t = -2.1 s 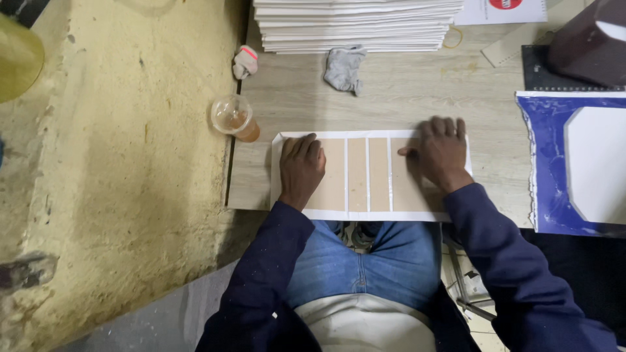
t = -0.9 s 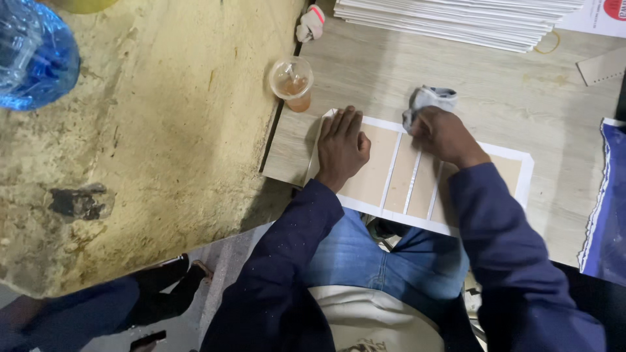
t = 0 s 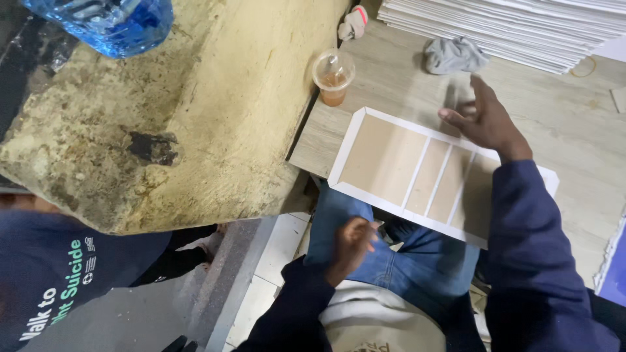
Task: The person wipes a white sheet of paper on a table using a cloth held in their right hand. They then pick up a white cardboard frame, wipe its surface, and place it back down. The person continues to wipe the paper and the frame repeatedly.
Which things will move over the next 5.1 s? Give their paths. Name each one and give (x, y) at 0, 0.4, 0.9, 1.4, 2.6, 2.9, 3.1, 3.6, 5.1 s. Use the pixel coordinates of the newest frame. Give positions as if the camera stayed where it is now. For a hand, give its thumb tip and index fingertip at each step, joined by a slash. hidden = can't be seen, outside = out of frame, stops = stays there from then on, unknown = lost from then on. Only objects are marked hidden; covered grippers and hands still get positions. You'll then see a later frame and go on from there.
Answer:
white paper-covered cardboard panel: (442, 181) (426, 206) (437, 183) (433, 184) (419, 187) (420, 188) (422, 189) (412, 187) (416, 188)
grey cloth: (455, 56) (455, 56) (455, 56) (455, 56) (455, 56) (455, 56) (455, 56) (455, 56) (442, 75)
left hand: (374, 228)/(360, 236) (357, 162)/(358, 153) (392, 102)/(392, 103) (414, 86)/(413, 87) (398, 95)/(397, 93) (403, 96)/(403, 96) (405, 99)/(406, 99) (392, 101)/(395, 97) (408, 119)/(408, 109)
right hand: (438, 126)/(462, 93) (468, 165)/(467, 166) (514, 98)/(510, 94) (524, 106)/(524, 105) (501, 112)/(499, 124) (505, 117)/(503, 125) (505, 121)/(501, 125) (419, 128)/(444, 106) (412, 103)/(411, 99)

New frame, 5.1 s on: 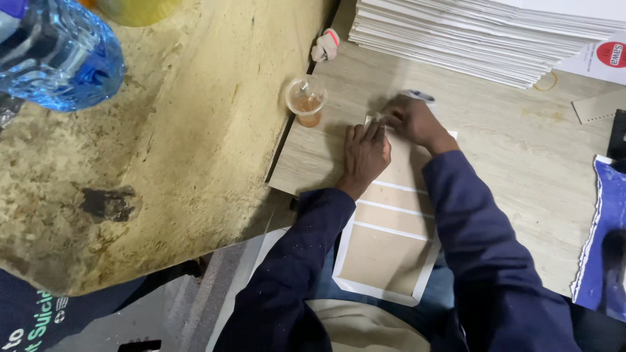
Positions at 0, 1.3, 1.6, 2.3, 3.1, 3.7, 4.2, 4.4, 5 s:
white paper-covered cardboard panel: (396, 208) (420, 218) (493, 167) (403, 240) (394, 232) (395, 232) (396, 235) (398, 232) (393, 227)
grey cloth: (413, 99) (544, 122) stops
left hand: (384, 141)/(383, 132) (359, 143)/(368, 143) (338, 123)/(365, 121) (364, 162)/(368, 156) (365, 153)/(368, 148) (368, 161)/(375, 155) (369, 167)/(375, 163) (378, 158)/(379, 152) (382, 156)/(383, 153)
right hand: (388, 125)/(386, 121) (367, 291)/(374, 284) outside (469, 172)/(473, 167) (475, 171)/(471, 179) (486, 168)/(483, 177) (480, 178)/(480, 186) (485, 177)/(482, 176) (392, 171)/(409, 151)

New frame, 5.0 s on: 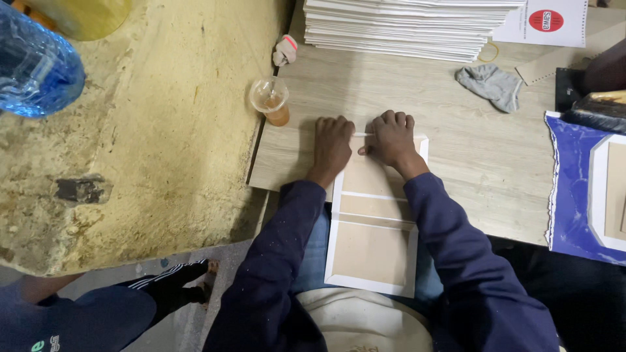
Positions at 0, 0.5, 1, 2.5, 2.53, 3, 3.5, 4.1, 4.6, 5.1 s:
white paper-covered cardboard panel: (376, 211) (373, 212) (376, 212) (379, 211) (378, 213) (344, 174) (404, 150) (410, 148) stops
grey cloth: (491, 86) (491, 86) (491, 86) (474, 155) (471, 157) (459, 165) (530, 187) (428, 102) (426, 108) (404, 151)
left hand: (351, 144)/(352, 140) (361, 157)/(368, 140) (358, 157)/(367, 140) (337, 219)/(334, 218) (339, 218)/(337, 219) (350, 188)/(349, 150) (403, 177)/(398, 145) (395, 158)/(371, 126) (395, 158)/(371, 125) (390, 153)/(369, 125)
right hand: (364, 156)/(377, 136) (372, 158)/(376, 152) (438, 121)/(444, 116) (434, 173)/(432, 173) (432, 177)/(430, 178) (435, 181)/(434, 182) (530, 198)/(529, 194) (435, 111)/(430, 120) (432, 121)/(429, 124) (415, 160)/(408, 162)

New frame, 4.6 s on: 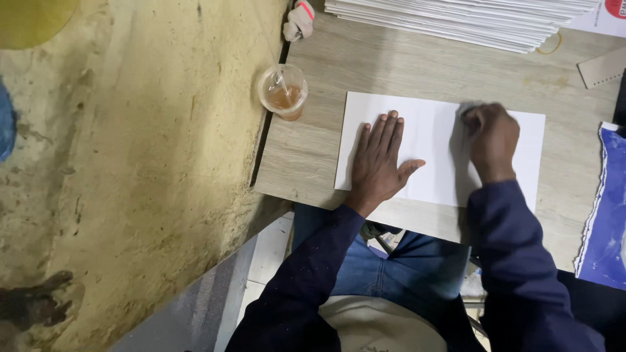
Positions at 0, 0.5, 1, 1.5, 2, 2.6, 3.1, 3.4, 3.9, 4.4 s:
grey cloth: (469, 111) (437, 162) (401, 186) (407, 186) (537, 115) (547, 143) (415, 93) (356, 123) (364, 180) (425, 170)
left hand: (427, 171)/(401, 127) (422, 164)/(398, 125) (387, 152)/(390, 123) (387, 155)/(388, 127) (386, 154)/(386, 131) (388, 154)/(389, 133) (422, 183)/(426, 163) (409, 179)/(425, 168) (383, 149)/(369, 118) (385, 150)/(366, 118)
right hand: (470, 123)/(465, 126) (445, 169)/(436, 169) (407, 196)/(401, 189) (410, 195)/(406, 193) (520, 127)/(520, 128) (526, 156)/(534, 157) (408, 114)/(408, 110) (370, 139)/(370, 134) (358, 199)/(361, 192) (418, 194)/(420, 187)

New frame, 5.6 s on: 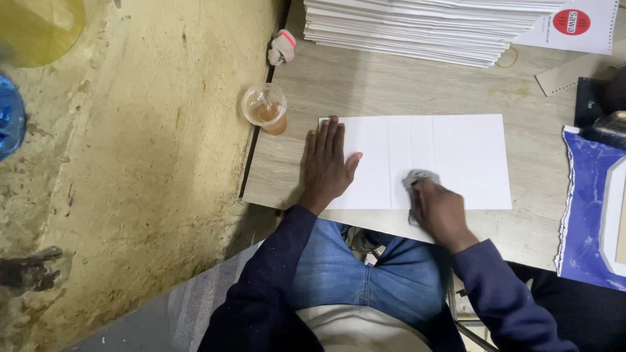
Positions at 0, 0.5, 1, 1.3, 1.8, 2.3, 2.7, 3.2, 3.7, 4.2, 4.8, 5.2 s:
grey cloth: (419, 181) (370, 135) (382, 126) (481, 150) (490, 170) (446, 122) (414, 186) (470, 158) (428, 152) (421, 156) (411, 152) (333, 186)
left hand: (363, 158)/(343, 130) (351, 156)/(342, 131) (351, 155)/(343, 130) (350, 154)/(343, 129) (352, 156)/(344, 131) (351, 154)/(344, 131) (351, 153)/(345, 132) (349, 152)/(344, 132) (350, 152)/(343, 132) (349, 153)/(342, 134) (364, 163)/(355, 135) (328, 197)/(335, 183)
right hand: (422, 194)/(429, 193) (372, 139)/(375, 132) (389, 130)/(390, 129) (483, 149)/(490, 152) (491, 175)/(495, 177) (452, 127)/(463, 115) (406, 211)/(416, 190) (469, 159)/(477, 158) (427, 161)/(433, 157) (419, 159)/(423, 159) (415, 153)/(422, 154) (362, 189)/(360, 168)

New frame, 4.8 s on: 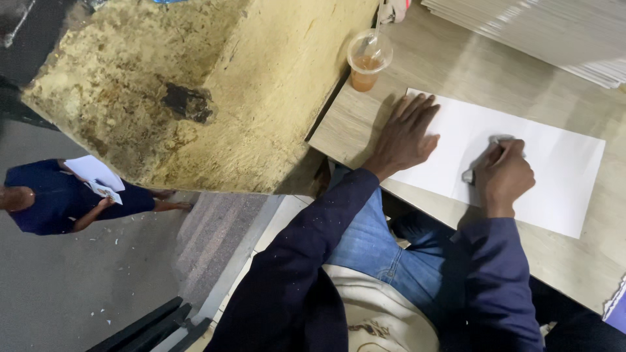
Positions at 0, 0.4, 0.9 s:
white paper-covered cardboard panel: (494, 161) (494, 161) (498, 191)
grey cloth: (492, 152) (413, 153) (401, 117)
left hand: (443, 145)/(447, 113) (402, 163)/(418, 151) (395, 132)/(405, 107)
right hand: (496, 153)/(503, 157) (441, 166)/(442, 147) (447, 249)/(440, 209)

